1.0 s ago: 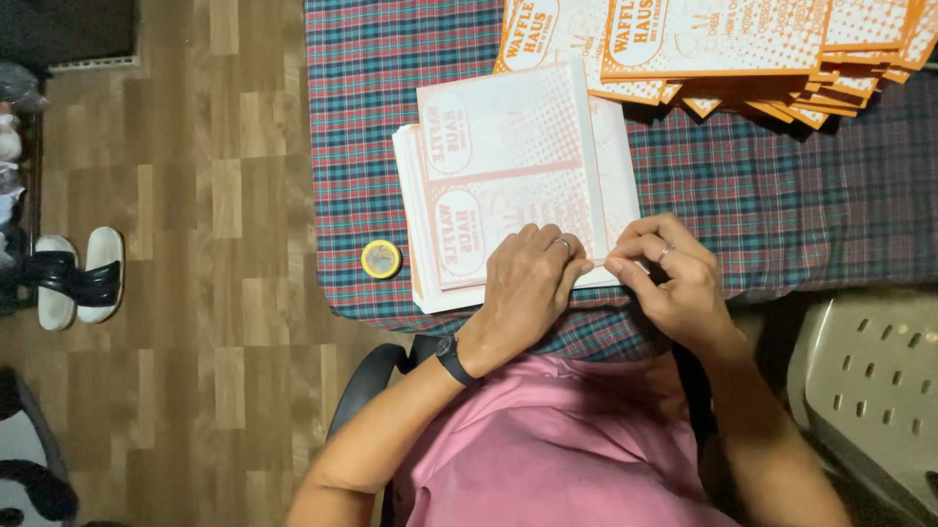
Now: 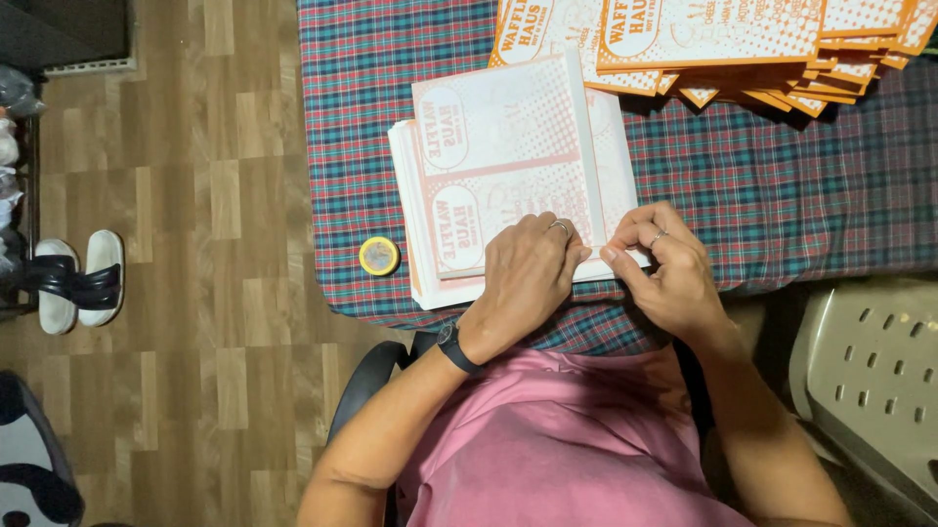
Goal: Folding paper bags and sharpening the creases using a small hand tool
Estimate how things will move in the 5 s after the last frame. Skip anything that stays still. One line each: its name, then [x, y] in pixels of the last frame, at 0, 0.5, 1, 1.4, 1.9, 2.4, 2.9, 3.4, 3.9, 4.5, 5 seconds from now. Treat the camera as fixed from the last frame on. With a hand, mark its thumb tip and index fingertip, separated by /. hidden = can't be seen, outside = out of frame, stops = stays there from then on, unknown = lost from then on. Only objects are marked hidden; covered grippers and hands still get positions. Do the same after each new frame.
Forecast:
small round yellow creasing tool: [378, 256] [378, 256] [378, 256] [378, 256] [378, 256] [378, 256] [378, 256] [378, 256] [378, 256] [380, 250] [528, 272]
left hand: [583, 251]/[565, 253] [582, 248]/[566, 254] [582, 251]/[571, 248] [580, 257]/[569, 250] [504, 268]/[479, 274] [501, 260]/[478, 272] [464, 271]/[442, 283] [455, 271]/[430, 273] [490, 287]/[482, 278] [399, 263]/[384, 235] [535, 273]/[532, 250]
right hand: [607, 249]/[611, 252] [605, 250]/[611, 252] [618, 251]/[621, 248] [613, 285]/[595, 273] [577, 293]/[566, 263] [570, 292]/[556, 260] [567, 295]/[558, 262] [566, 294]/[556, 261] [563, 295]/[548, 262] stops

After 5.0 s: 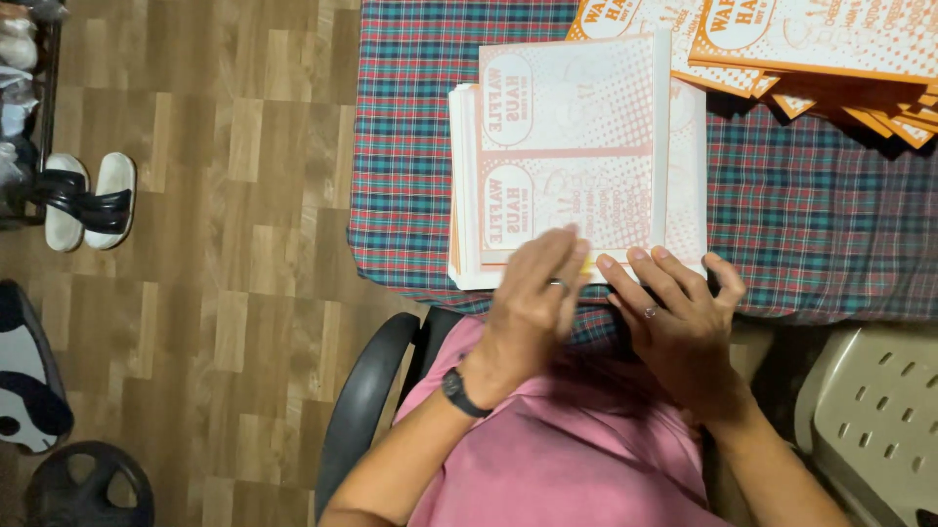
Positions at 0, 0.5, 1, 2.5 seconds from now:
small round yellow creasing tool: [577, 266] [552, 269] [628, 273] [623, 266]
left hand: [587, 269]/[589, 245] [566, 272]/[563, 248] [641, 278]/[634, 249] [582, 290]/[570, 255]
right hand: [610, 292]/[601, 263] [610, 293]/[604, 263] [615, 296]/[658, 243] [605, 274]/[616, 262]

